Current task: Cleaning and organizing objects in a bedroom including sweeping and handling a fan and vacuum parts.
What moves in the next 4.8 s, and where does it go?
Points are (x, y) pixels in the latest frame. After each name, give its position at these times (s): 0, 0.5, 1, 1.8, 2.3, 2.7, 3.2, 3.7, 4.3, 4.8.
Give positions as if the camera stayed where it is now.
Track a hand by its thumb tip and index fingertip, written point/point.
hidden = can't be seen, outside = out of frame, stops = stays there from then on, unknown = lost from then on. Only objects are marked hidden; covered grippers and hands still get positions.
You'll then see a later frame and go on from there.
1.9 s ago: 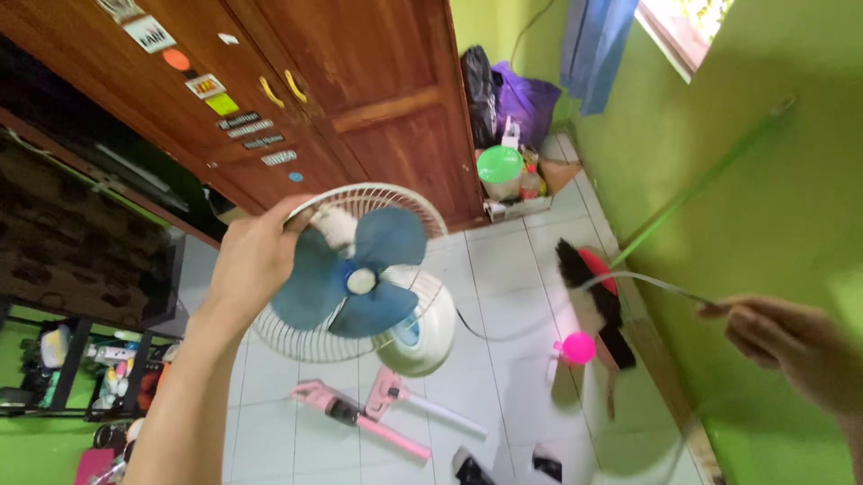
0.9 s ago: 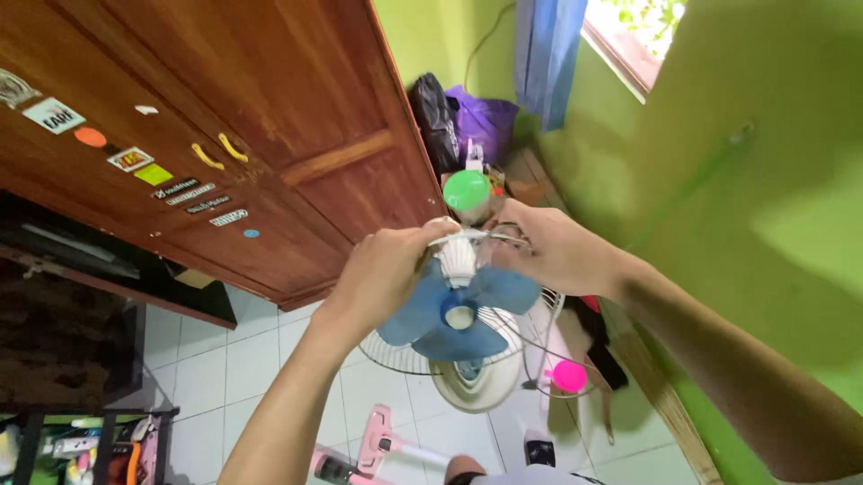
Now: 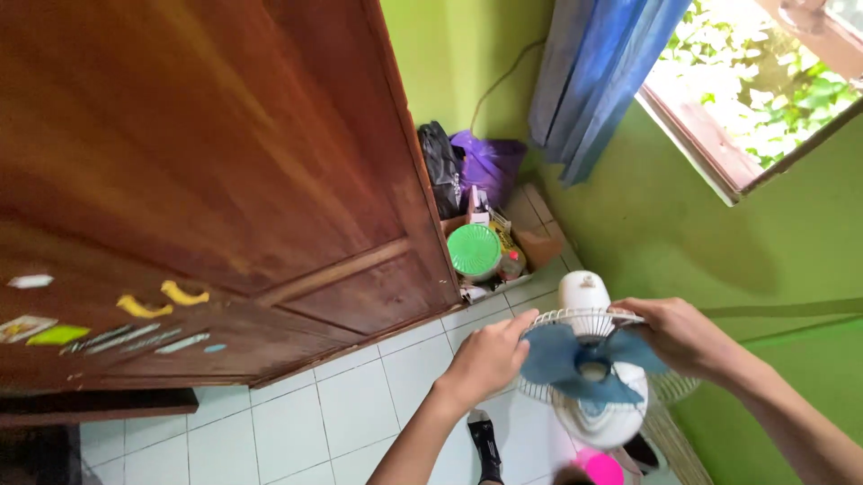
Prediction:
white table fan with blue blades: (591, 364) (563, 232) (531, 185) (531, 203) stops
left hand: (526, 343)/(534, 315) (505, 220)/(509, 220) (504, 185)/(504, 197) (504, 210)/(504, 200) (515, 215)/(500, 198) (515, 234)/(505, 219) (517, 259)/(514, 257) (521, 261)/(510, 249) (510, 309)/(507, 281) (521, 437)/(535, 396)
right hand: (627, 327)/(607, 309) (583, 181)/(573, 172) (558, 152)/(550, 151) (551, 187)/(544, 182) (550, 191)/(553, 178) (538, 177)/(533, 162) (535, 187)/(528, 173) (535, 217)/(532, 198) (536, 305)/(551, 283) (577, 467)/(599, 440)

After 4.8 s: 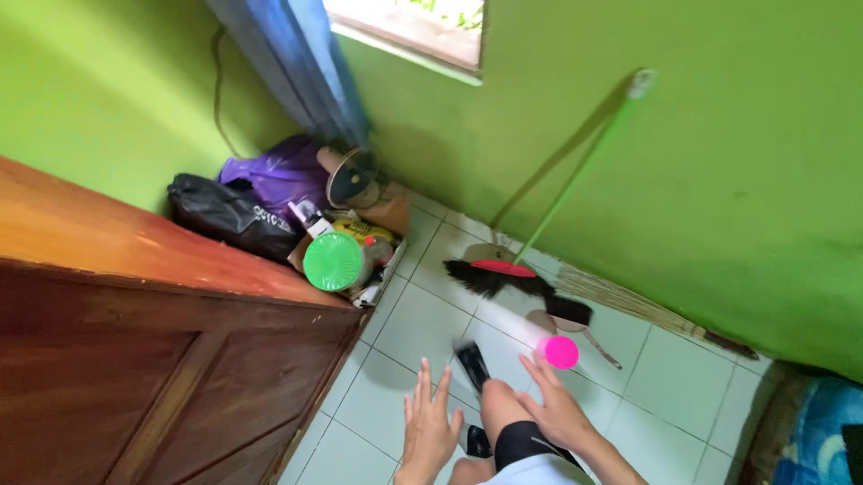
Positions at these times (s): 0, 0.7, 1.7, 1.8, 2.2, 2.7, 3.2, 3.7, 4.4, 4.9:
green-handled broom with red head: (550, 216) (550, 216) (514, 217) (502, 220) (421, 259) (360, 305) (352, 305) (343, 324) stops
left hand: (459, 411)/(445, 366) (486, 408)/(463, 367) (509, 399)/(477, 364) (507, 403)/(473, 369) (479, 422)/(440, 396) (437, 464)/(392, 450) outside/(393, 480) outside outside (487, 482)/(465, 438)
right hand: (517, 394)/(519, 355) (613, 173)/(640, 155) (524, 161)/(531, 156) (505, 167)/(511, 164) (388, 229)/(393, 217) (280, 309)/(285, 295) (269, 315)/(249, 274) (245, 320)/(253, 305) (330, 347)/(328, 306) (542, 442)/(547, 398)

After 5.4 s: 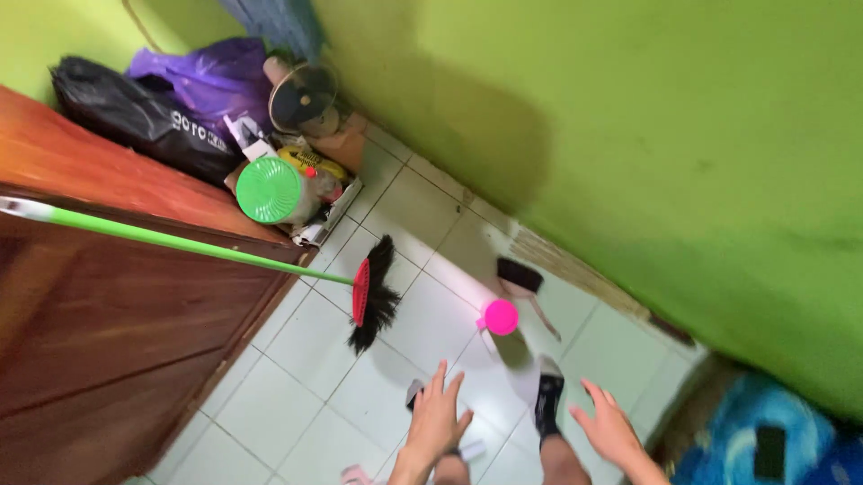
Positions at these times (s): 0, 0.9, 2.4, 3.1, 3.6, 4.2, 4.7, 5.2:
pink plastic jug: (500, 318) (475, 305) (323, 277) (262, 191) (253, 177) stops
pink hand brush with dark bristles: (520, 286) (528, 286) (484, 197) (425, 140) outside outside hidden hidden
left hand: (470, 411)/(459, 371) (479, 327)/(481, 328) (340, 303)/(347, 301) (291, 200)/(291, 198) (324, 205)/(299, 196) (309, 213)/(282, 194) (335, 229)/(300, 207) (276, 149)/(241, 117)
right hand: (572, 406)/(582, 378) (548, 331)/(552, 327) (502, 271)/(497, 267) (446, 207)/(451, 192) outside outside outside outside

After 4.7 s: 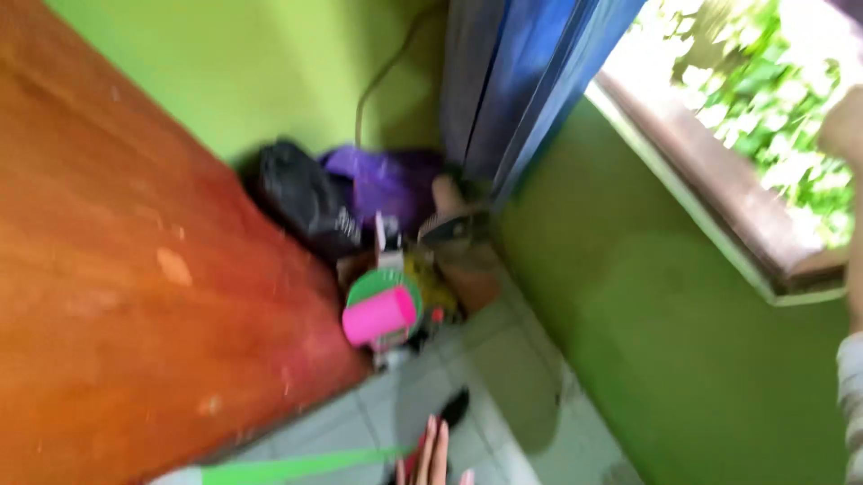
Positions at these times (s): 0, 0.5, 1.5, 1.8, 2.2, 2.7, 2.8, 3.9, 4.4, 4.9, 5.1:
pink hand brush with dark bristles: hidden hidden (476, 282) (473, 285) (459, 295) stops
left hand: (465, 465)/(436, 423) (475, 409)/(452, 357) (442, 438)/(417, 399) (450, 430)/(427, 391) (468, 475)/(444, 437) outside outside outside outside outside outside
right hand: (815, 83)/(823, 56) (707, 196)/(722, 153) (501, 332)/(507, 321) (491, 327)/(496, 322) (486, 407)/(505, 375) outside outside outside outside unknown

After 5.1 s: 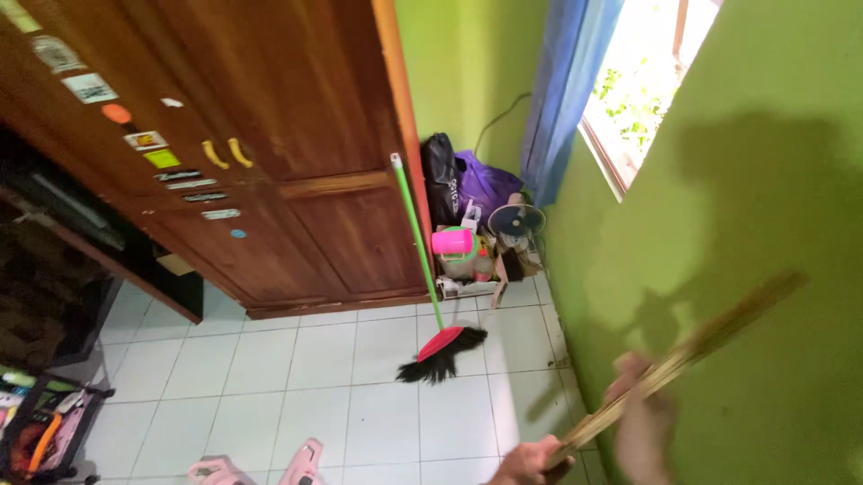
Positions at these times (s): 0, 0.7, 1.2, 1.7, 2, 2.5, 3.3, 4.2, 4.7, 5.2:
straw stick broom: (681, 361) (514, 253) (495, 298) (490, 376) (481, 406) (479, 423) outside outside stops
left hand: (568, 460)/(559, 455) (500, 406)/(507, 392) (520, 398)/(530, 385) outside outside outside outside outside outside outside
right hand: (632, 370)/(623, 376) (510, 472)/(517, 402) outside outside (535, 440)/(522, 425) (479, 465)/(477, 469) outside outside outside (463, 456)/(470, 439)

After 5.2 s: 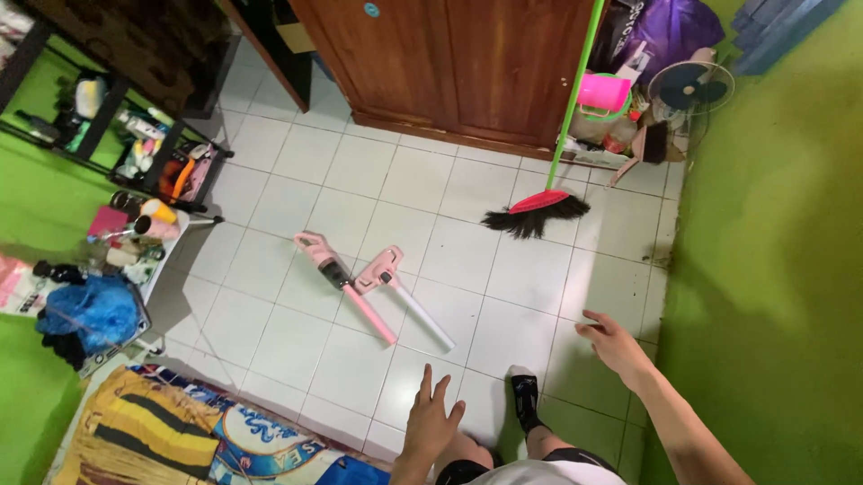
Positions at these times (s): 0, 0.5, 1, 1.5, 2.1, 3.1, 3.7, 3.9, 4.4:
green-handled broom with red head: (568, 119) (568, 119) (568, 119) (595, 131) (540, 207) (650, 266) (639, 354) (652, 325) (658, 241)
left hand: (461, 406)/(446, 377) (487, 288)/(482, 258) (528, 176)/(519, 151) (525, 197)/(511, 178) (522, 195)/(510, 175) (540, 335)/(535, 310) (624, 342)/(622, 312) (636, 337)/(631, 306) (626, 344)/(615, 316)
right hand: (579, 329)/(583, 316) (550, 272)/(555, 252) (579, 112)/(577, 97) (645, 15)/(633, 9) (634, 197)/(609, 187) (691, 340)/(687, 324) (686, 482)/(697, 454) (724, 441)/(731, 415) (719, 312)/(723, 305)

